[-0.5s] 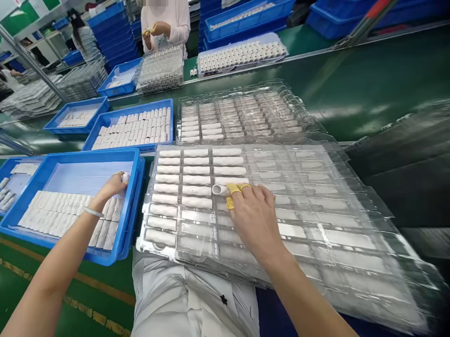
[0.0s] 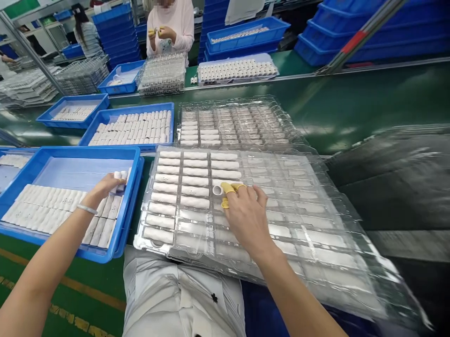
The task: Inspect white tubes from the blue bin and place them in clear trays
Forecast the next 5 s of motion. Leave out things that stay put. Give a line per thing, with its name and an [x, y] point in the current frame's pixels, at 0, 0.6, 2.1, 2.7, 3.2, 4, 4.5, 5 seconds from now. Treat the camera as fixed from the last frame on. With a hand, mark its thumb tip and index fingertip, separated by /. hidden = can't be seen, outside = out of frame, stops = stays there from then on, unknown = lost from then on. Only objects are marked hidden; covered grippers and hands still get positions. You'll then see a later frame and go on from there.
white plastic tube: [120, 179] [151, 226] [172, 222] [170, 217] stops
white plastic tube: [220, 190] [168, 219] [188, 229] [194, 221] [192, 217] [193, 217] [194, 220] [196, 220]
left hand: [126, 179]/[124, 180] [161, 210]/[165, 214] [174, 229]/[177, 208] [160, 203]/[172, 205] [159, 208]/[173, 204] [159, 208]/[173, 203] [162, 205]/[174, 203] [166, 201]/[184, 206]
right hand: [230, 197]/[224, 193] [174, 223]/[167, 212] [184, 230]/[179, 211] [196, 208]/[189, 211] [190, 206]/[187, 210] [191, 208]/[189, 211] [196, 205]/[184, 211] [201, 211]/[184, 209]

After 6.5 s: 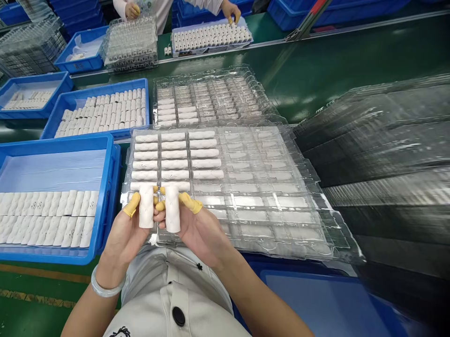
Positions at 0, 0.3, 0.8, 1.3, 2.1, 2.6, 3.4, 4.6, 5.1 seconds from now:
white plastic tube: [146, 206] [148, 206] [148, 204] [146, 205] [148, 209] [150, 208] [157, 209] [207, 184] [207, 184]
white plastic tube: [172, 208] [173, 209] [179, 208] [177, 208] [176, 209] [177, 209] [190, 211] [209, 200] [212, 199]
left hand: [142, 191]/[159, 191] [144, 193]/[158, 194] [141, 193]/[160, 199] [138, 192]/[159, 192] [143, 196]/[161, 197] [149, 191]/[163, 194] [152, 189]/[171, 207] [175, 182]/[184, 173] [91, 198]/[90, 188]
right hand: [178, 189]/[156, 194] [175, 196]/[163, 195] [185, 185]/[162, 188] [182, 187]/[164, 182] [183, 191]/[166, 181] [180, 199]/[167, 182] [184, 201]/[175, 199] [213, 203]/[205, 189] [214, 200]/[208, 185]

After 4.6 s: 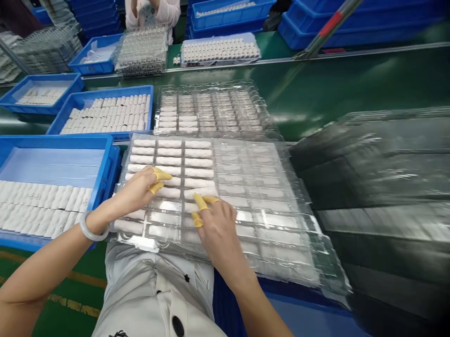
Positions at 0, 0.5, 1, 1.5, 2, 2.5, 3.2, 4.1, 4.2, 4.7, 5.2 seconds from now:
white plastic tube: [79, 198] [76, 201] [74, 202] [94, 229] [122, 206] [134, 216] [135, 216] [136, 211] [138, 210] [135, 209] [132, 209]
white plastic tube: [86, 199] [86, 199] [80, 200] [102, 213] [136, 213] [151, 217] stops
left hand: [164, 186]/[173, 179] [85, 193]/[86, 184] [81, 194]/[82, 194] [96, 207]/[99, 208] [137, 217]/[135, 193] [139, 220]/[141, 200] [138, 220]/[140, 201] [134, 197]/[143, 198] [134, 200]/[144, 198] [131, 198]/[142, 191] [132, 196]/[147, 198]
right hand: [200, 211]/[194, 197] [201, 209]/[198, 193] [201, 209]/[200, 191] [127, 216]/[124, 196] [141, 223]/[137, 204] [151, 217]/[144, 200] [151, 216]/[146, 200] [160, 202]/[149, 200] [160, 202]/[149, 201] [157, 203]/[147, 201] [162, 198]/[145, 204]

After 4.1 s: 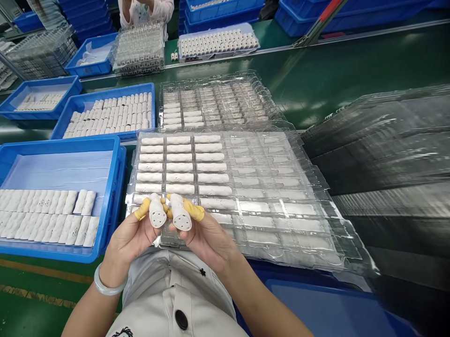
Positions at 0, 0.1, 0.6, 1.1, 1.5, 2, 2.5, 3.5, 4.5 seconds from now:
white plastic tube: [179, 213] [179, 212] [178, 213] [180, 214] [180, 215] [183, 214] [186, 220] [177, 217] [181, 214]
right hand: [185, 201]/[169, 200] [184, 200]/[169, 200] [181, 202]/[168, 200] [185, 196]/[166, 204] [187, 194]/[166, 195] [185, 197]/[167, 198] [182, 209]/[176, 211] [184, 192]/[164, 194] [187, 197]/[170, 195]

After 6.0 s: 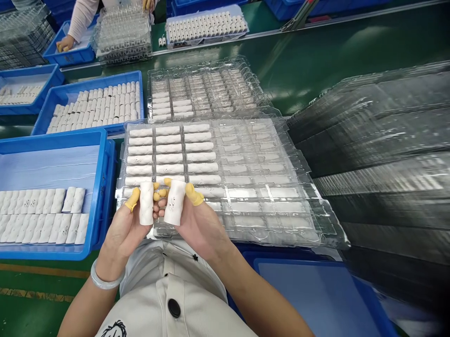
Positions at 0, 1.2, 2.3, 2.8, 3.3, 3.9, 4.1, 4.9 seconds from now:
white plastic tube: [146, 203] [147, 203] [163, 190] stops
white plastic tube: [174, 202] [173, 206] [165, 205] [163, 205] [163, 205] hidden hidden hidden
white plastic tube: [69, 199] [69, 199] [69, 199] [74, 197] [81, 191] [142, 207] [141, 211] [139, 210]
white plastic tube: [78, 200] [78, 200] [78, 200] [85, 196] [91, 191] [158, 215] stops
left hand: [140, 189]/[157, 189] [140, 191]/[157, 193] [127, 194]/[137, 182] [86, 204]/[74, 192] [100, 199]/[93, 182] [141, 219]/[147, 193] [143, 216]/[148, 192] [141, 214]/[144, 191]
right hand: [181, 179]/[162, 183] [172, 196]/[165, 192] [171, 213]/[158, 205] [164, 213]/[157, 201] [152, 216]/[142, 203] [155, 221]/[154, 209] [159, 215]/[152, 199] [156, 216]/[150, 200]

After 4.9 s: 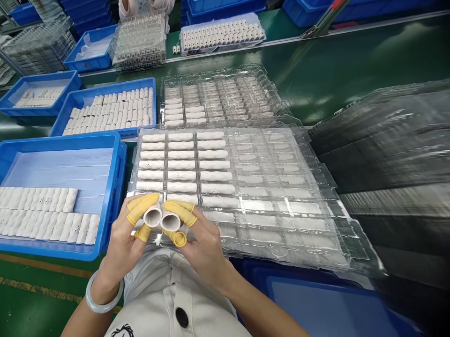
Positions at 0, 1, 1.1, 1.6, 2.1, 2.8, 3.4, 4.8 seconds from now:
white plastic tube: [153, 217] [157, 219] [158, 216] [159, 212] [160, 212] [154, 214] stops
white plastic tube: [171, 222] [183, 220] [183, 216] [184, 209] [185, 209] [182, 216] [181, 216] [188, 221]
left hand: [152, 221]/[158, 198] [151, 203]/[161, 202] [153, 204]/[163, 204] [149, 207]/[164, 203] [150, 207]/[164, 202] [149, 197]/[165, 200] [153, 200]/[163, 197] [150, 198]/[168, 201]
right hand: [168, 224]/[164, 208] [184, 206]/[171, 214] [187, 200]/[175, 210] [183, 194]/[176, 203] [182, 197]/[173, 204] [191, 195]/[166, 199] [187, 198]/[170, 198] [182, 209]/[172, 210]

